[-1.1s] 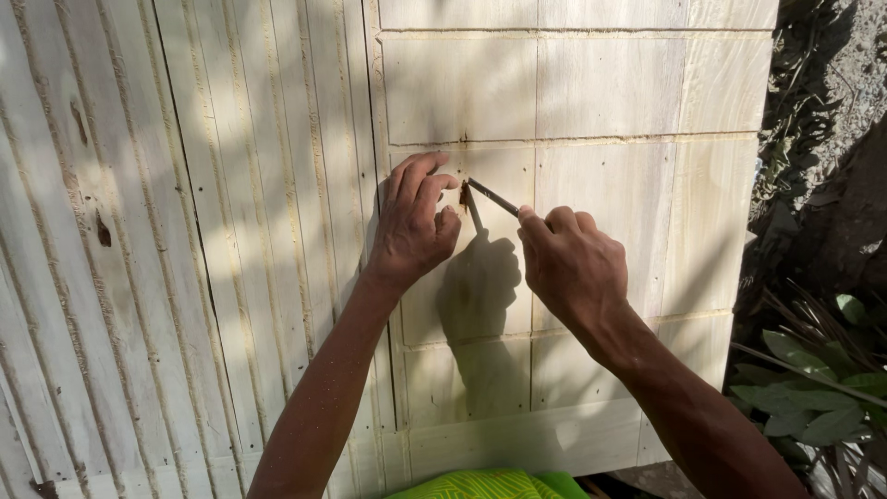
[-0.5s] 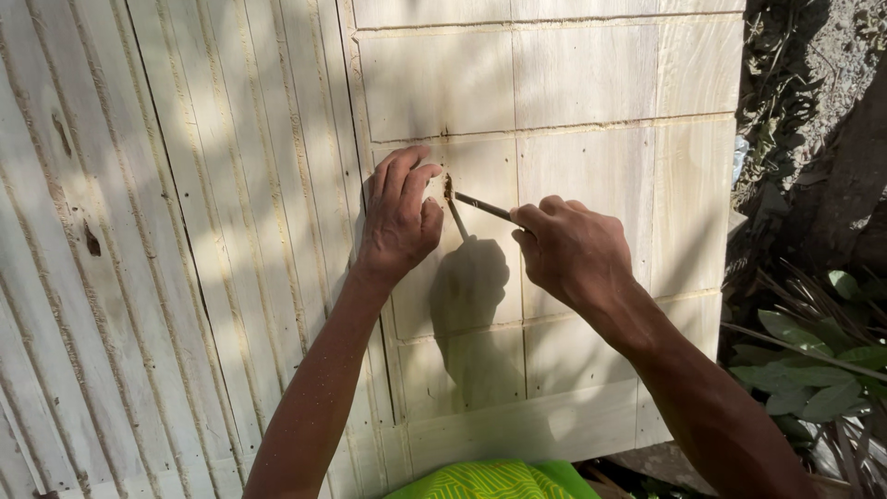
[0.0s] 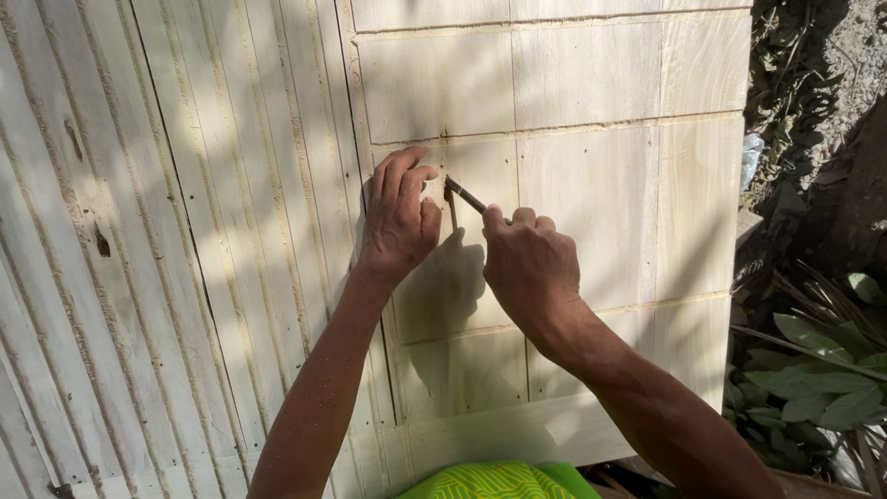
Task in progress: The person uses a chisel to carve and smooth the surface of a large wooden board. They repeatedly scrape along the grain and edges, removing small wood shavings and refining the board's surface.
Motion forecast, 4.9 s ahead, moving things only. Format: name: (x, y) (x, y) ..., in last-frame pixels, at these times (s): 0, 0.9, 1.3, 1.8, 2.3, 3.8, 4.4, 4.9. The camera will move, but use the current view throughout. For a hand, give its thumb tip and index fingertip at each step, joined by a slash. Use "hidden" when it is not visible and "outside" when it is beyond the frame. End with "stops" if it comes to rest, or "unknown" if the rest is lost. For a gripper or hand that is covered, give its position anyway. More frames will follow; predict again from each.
chisel with dark green handle: (486, 212) (505, 208) (503, 204) (516, 211) (502, 238) (414, 184) (501, 189) (520, 197)
left hand: (422, 201)/(429, 173) (427, 212)/(433, 194) (424, 210)/(430, 183) (453, 208)/(436, 162) (427, 206)/(432, 164) (430, 196)/(420, 164) (412, 203)/(426, 166) (419, 209)/(431, 169)
right hand: (492, 236)/(503, 227) (514, 219)/(508, 209) (511, 217)/(506, 202) (482, 228)/(483, 209) (547, 257)/(544, 241) (423, 236)/(434, 233) (518, 202)/(509, 186) (500, 207)/(509, 203)

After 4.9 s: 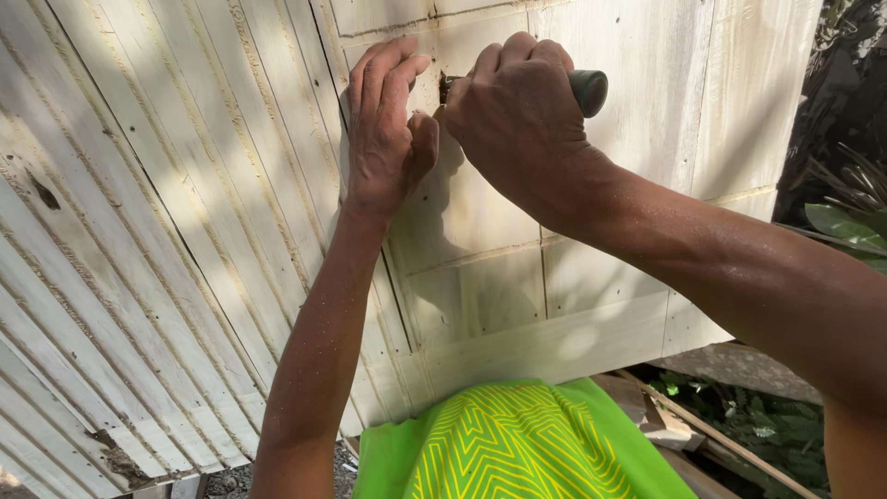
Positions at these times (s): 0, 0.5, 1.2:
chisel with dark green handle: (534, 89) (535, 95) (504, 95)
right hand: (509, 105)/(520, 99) (534, 103)/(525, 92) (518, 112)/(508, 97)

